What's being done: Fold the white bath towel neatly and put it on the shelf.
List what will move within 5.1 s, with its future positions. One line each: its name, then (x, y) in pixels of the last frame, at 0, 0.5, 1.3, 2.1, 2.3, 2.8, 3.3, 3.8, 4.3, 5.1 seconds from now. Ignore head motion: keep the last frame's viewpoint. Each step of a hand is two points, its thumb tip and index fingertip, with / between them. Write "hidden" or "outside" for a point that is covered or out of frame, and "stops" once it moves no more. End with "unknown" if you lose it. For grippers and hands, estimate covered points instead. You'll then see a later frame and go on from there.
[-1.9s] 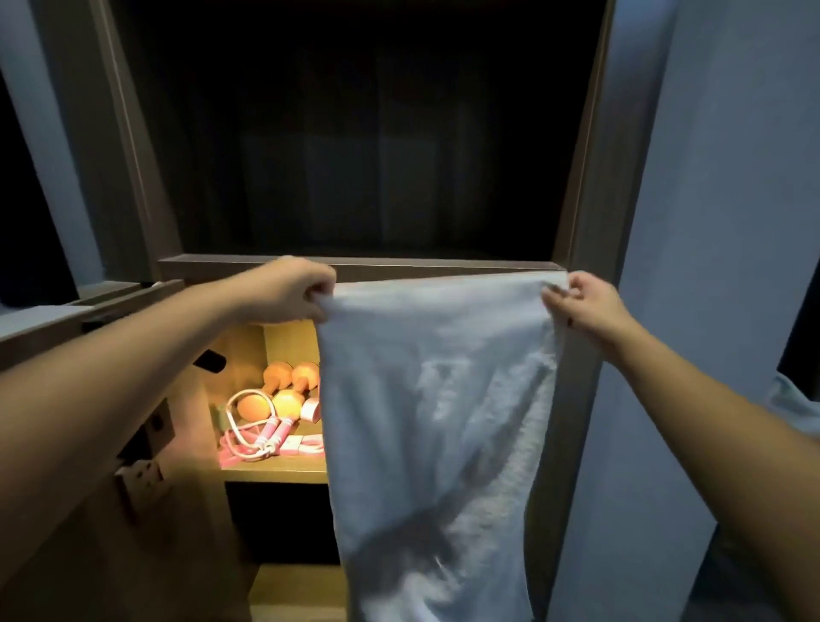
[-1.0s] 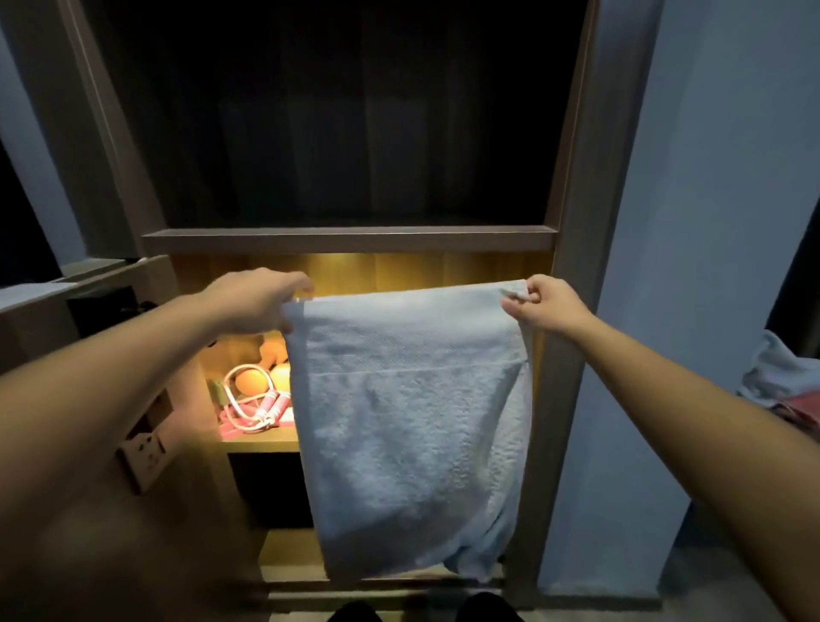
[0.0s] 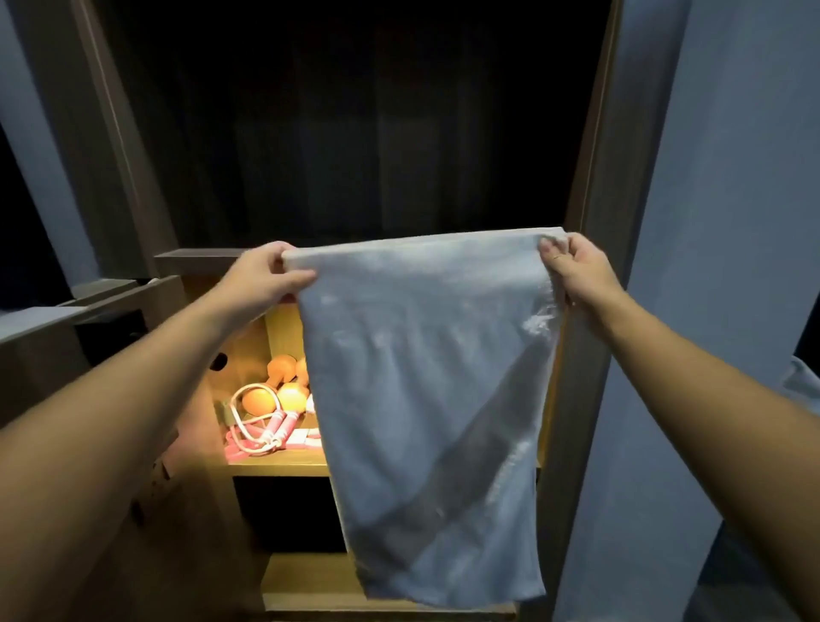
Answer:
white bath towel: (433, 410) (428, 422) (437, 505) hidden hidden outside outside outside outside outside
left hand: (323, 279)/(318, 278) (312, 270)/(317, 274) (303, 370)/(311, 369) unknown
right hand: (534, 246)/(537, 261) (531, 262)/(535, 281) (576, 363)/(576, 370) unknown

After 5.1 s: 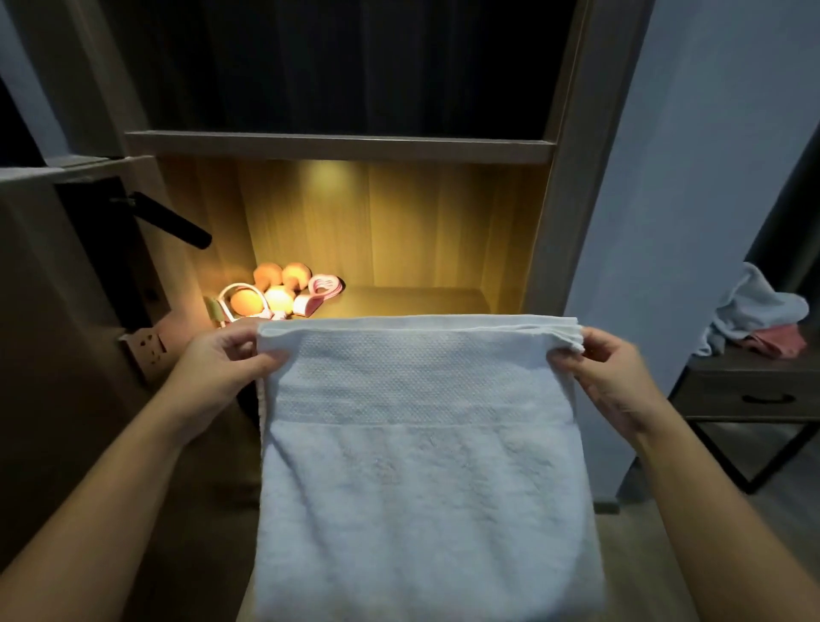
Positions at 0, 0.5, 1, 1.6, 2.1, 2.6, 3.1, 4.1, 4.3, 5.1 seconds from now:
white bath towel: (425, 468) (420, 429) (415, 448) (418, 423) (432, 564) (424, 581) (412, 573) (411, 537) (410, 547) (412, 548)
left hand: (281, 358)/(286, 334) (288, 363)/(290, 351) (276, 407)/(277, 392) (290, 368)/(288, 339) (304, 416)/(310, 430) (322, 454)/(312, 470) (321, 481)/(305, 502) (304, 519)/(296, 532) (302, 542)/(292, 555) (293, 549)/(289, 578)
right hand: (549, 359)/(546, 338) (555, 367)/(549, 350) (540, 392)/(546, 372) (563, 351)/(552, 342) (532, 414)/(528, 423) (502, 440)/(510, 448) (495, 463)/(504, 487) (512, 507)/(523, 535) (516, 528)/(528, 552) (532, 533)/(537, 550)

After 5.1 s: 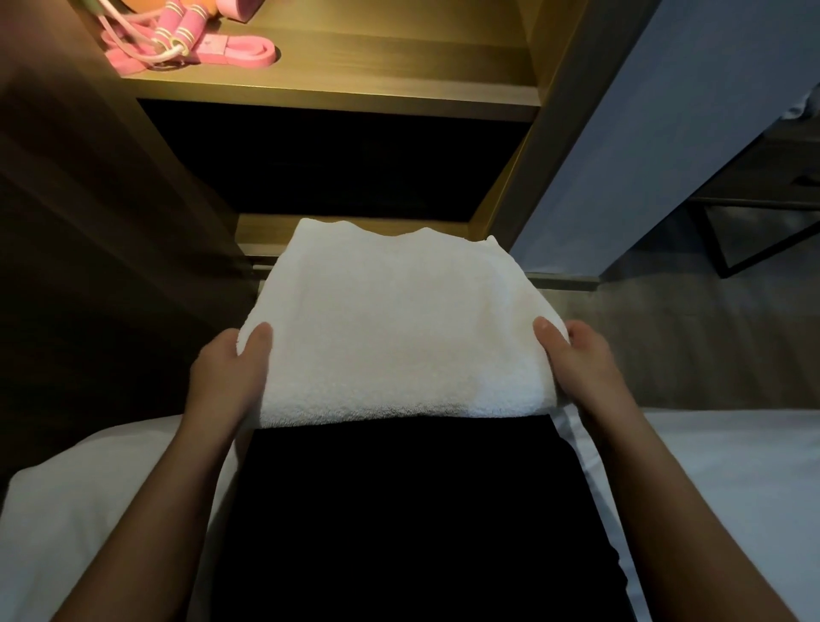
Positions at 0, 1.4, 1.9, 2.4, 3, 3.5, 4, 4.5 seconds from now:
white bath towel: (401, 326) (400, 335) (400, 334) (401, 333) (399, 348) (400, 366) stops
left hand: (265, 325)/(267, 350) (259, 349)/(266, 376) unknown
right hand: (538, 315)/(538, 330) (537, 340)/(533, 359) unknown

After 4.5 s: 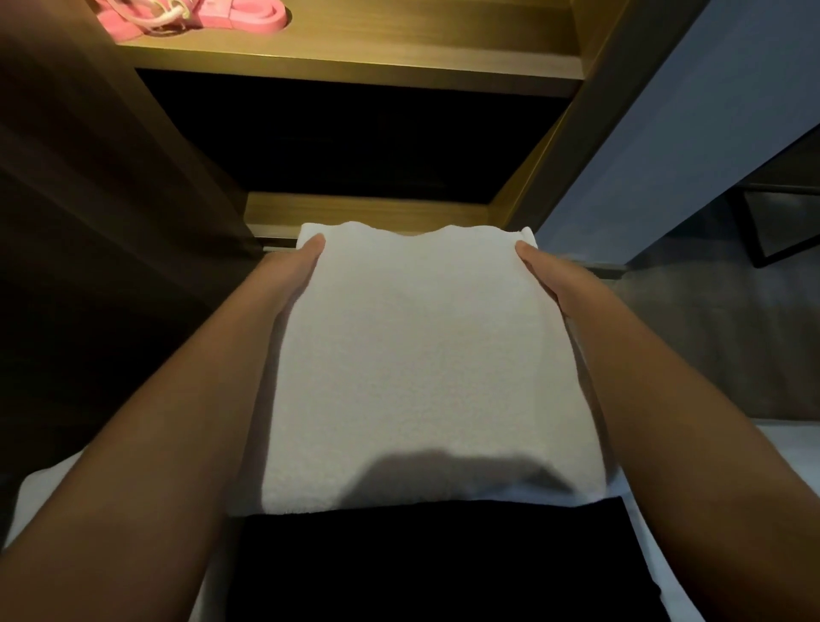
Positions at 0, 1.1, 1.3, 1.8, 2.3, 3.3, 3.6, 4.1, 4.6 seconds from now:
white bath towel: (420, 369) (424, 382) (423, 375) (429, 378) (428, 373) (425, 364) (423, 338) (421, 320) (426, 327)
left hand: (315, 235)/(295, 260) (403, 222)/(384, 247) (399, 210)/(383, 232) (409, 259)/(402, 233) (356, 256)/(328, 231) (294, 328)/(291, 362) (291, 301)/(290, 324) (282, 320)/(272, 337) (402, 407)/(399, 343)
right hand: (521, 240)/(516, 265) (442, 220)/(455, 242) (441, 209)/(458, 232) (434, 255)/(443, 226) (480, 254)/(505, 237) (550, 327)/(540, 358) (560, 294)/(555, 315) (556, 320)/(562, 342) (458, 407)/(461, 328)

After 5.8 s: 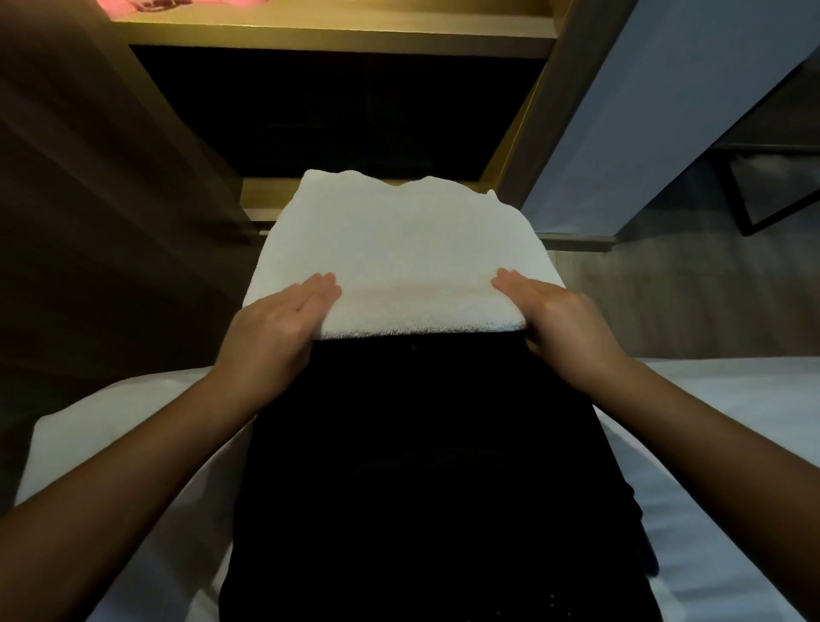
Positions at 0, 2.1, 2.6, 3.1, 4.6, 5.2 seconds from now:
white bath towel: (404, 259) (400, 212) (402, 253) (403, 250) (404, 260) (405, 276)
left hand: (314, 328)/(335, 287) (268, 237)/(276, 231) (261, 229)/(267, 249) (273, 228)/(287, 252) (387, 185)/(382, 195) (390, 189)/(378, 216)
right hand: (511, 323)/(493, 272) (550, 217)/(537, 226) (539, 223)/(533, 239) (527, 225)/(524, 247) (432, 179)/(443, 183) (426, 185)/(436, 212)

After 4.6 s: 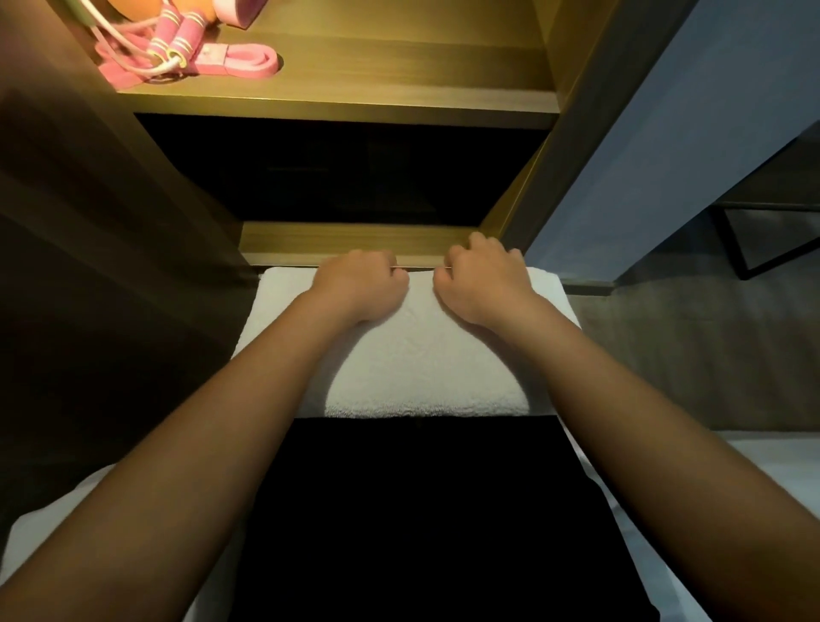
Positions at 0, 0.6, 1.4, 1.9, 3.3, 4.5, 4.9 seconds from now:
white bath towel: (410, 341) (411, 356) (412, 345) (412, 330) (412, 340) (408, 332) (408, 320)
left hand: (394, 268)/(388, 271) (397, 266)/(383, 292) (411, 397)/(409, 312) (382, 398)/(395, 333) (355, 350)/(358, 299) (272, 318)/(281, 329) (287, 267)/(282, 287)
right hand: (440, 263)/(451, 261) (433, 262)/(443, 290) (437, 376)/(429, 312) (451, 373)/(441, 323) (489, 327)/(470, 287) (532, 299)/(526, 327) (531, 272)/(540, 284)

